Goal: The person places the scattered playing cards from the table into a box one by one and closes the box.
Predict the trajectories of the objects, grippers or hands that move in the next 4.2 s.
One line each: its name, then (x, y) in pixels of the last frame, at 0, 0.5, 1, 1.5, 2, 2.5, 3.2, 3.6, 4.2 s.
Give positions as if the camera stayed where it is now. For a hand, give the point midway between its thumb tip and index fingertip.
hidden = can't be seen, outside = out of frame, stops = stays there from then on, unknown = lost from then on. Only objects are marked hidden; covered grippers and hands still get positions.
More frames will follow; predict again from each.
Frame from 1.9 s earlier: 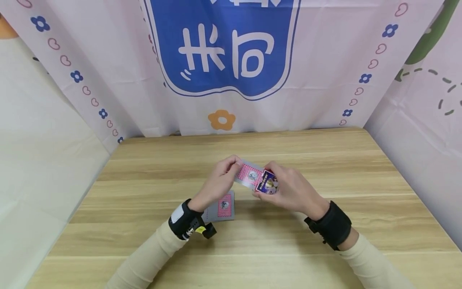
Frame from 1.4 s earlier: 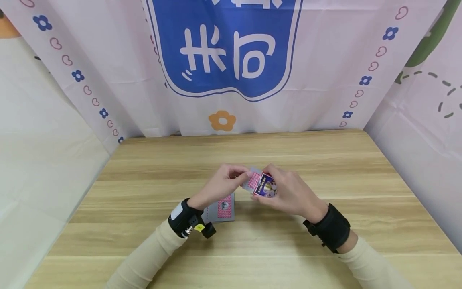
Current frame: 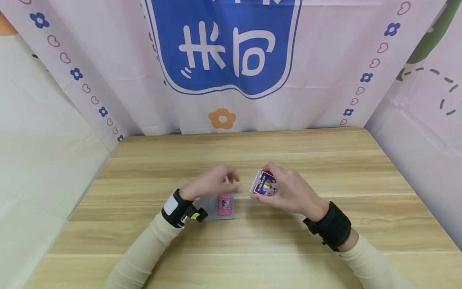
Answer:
pink-backed playing card: (225, 204) (226, 201) (228, 194) (233, 174) (238, 177) (244, 176) (251, 178) (258, 181) (255, 182)
left hand: (235, 185) (224, 199) (226, 195) (232, 172) (239, 173) (243, 171) (239, 169) (245, 176) (246, 181)

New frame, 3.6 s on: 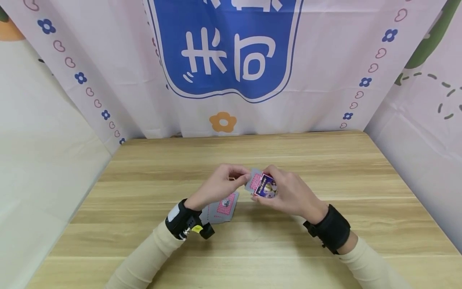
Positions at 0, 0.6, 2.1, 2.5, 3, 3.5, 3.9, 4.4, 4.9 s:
pink-backed playing card: (225, 203) (225, 203) (224, 205) (233, 183) (238, 179) (244, 178) (245, 176) (251, 179) (256, 180)
left hand: (245, 179) (247, 183) (223, 201) (229, 180) (238, 172) (243, 169) (243, 167) (244, 169) (243, 174)

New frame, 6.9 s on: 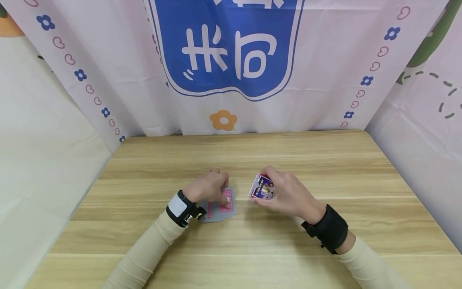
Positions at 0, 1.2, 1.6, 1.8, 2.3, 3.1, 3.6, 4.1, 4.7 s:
pink-backed playing card: (226, 201) (235, 175) (242, 176) (245, 176) (250, 177) (256, 181) (256, 180) hidden hidden
left hand: (221, 196) (235, 172) (240, 171) (242, 169) (245, 170) (248, 177) (251, 179) (241, 182) (223, 198)

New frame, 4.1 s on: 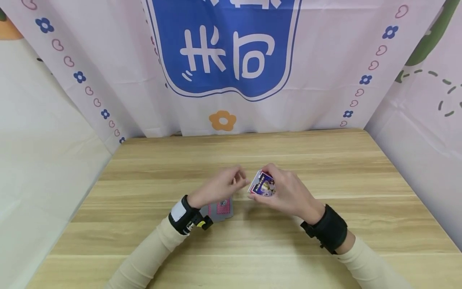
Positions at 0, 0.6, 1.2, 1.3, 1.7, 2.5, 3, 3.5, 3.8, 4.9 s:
pink-backed playing card: (224, 204) (223, 202) (228, 196) (230, 191) (232, 172) (240, 176) (247, 179) (253, 177) stops
left hand: (240, 182) (222, 198) (226, 194) (227, 188) (233, 168) (239, 169) (246, 174) (241, 170) (247, 173) (245, 183)

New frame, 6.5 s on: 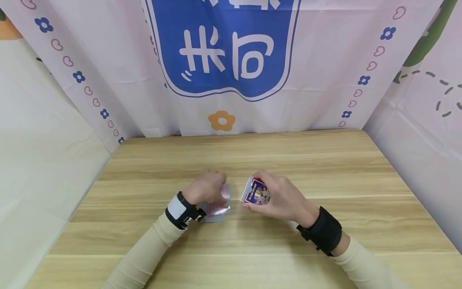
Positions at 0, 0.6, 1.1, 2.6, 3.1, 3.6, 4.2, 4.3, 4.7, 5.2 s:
purple playing card box: (258, 193) (258, 192) (257, 194) (264, 183) (263, 183) (263, 185) (261, 190) stops
pink-backed playing card: (220, 200) (228, 181) (232, 181) (256, 177) (257, 178) (257, 180) (253, 183) (252, 183) hidden hidden
left hand: (218, 198) (228, 177) (233, 178) (242, 172) (244, 178) (245, 182) (243, 185) (242, 182) (214, 191) (211, 197)
right hand: (243, 194) (243, 192) (242, 194) (250, 183) (249, 184) (248, 186) (246, 189) stops

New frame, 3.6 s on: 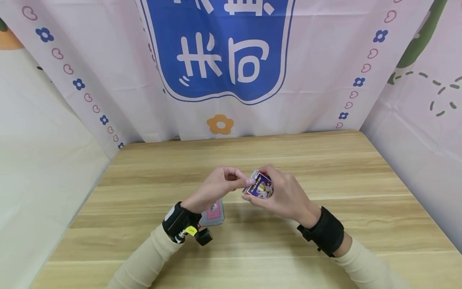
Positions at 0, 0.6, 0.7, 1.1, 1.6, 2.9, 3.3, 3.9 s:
purple playing card box: (261, 186) (258, 191) (258, 190) (258, 188) (256, 190) (252, 198) (252, 194) (256, 190)
pink-backed playing card: (213, 209) (213, 209) (213, 209) (213, 209) (212, 201) (228, 181) (233, 181) (242, 182)
left hand: (243, 184) (241, 187) (239, 184) (212, 194) (210, 200) (232, 177) (238, 177) (231, 176)
right hand: (246, 187) (244, 191) (244, 190) (244, 189) (242, 191) (237, 200) (239, 196) (242, 191)

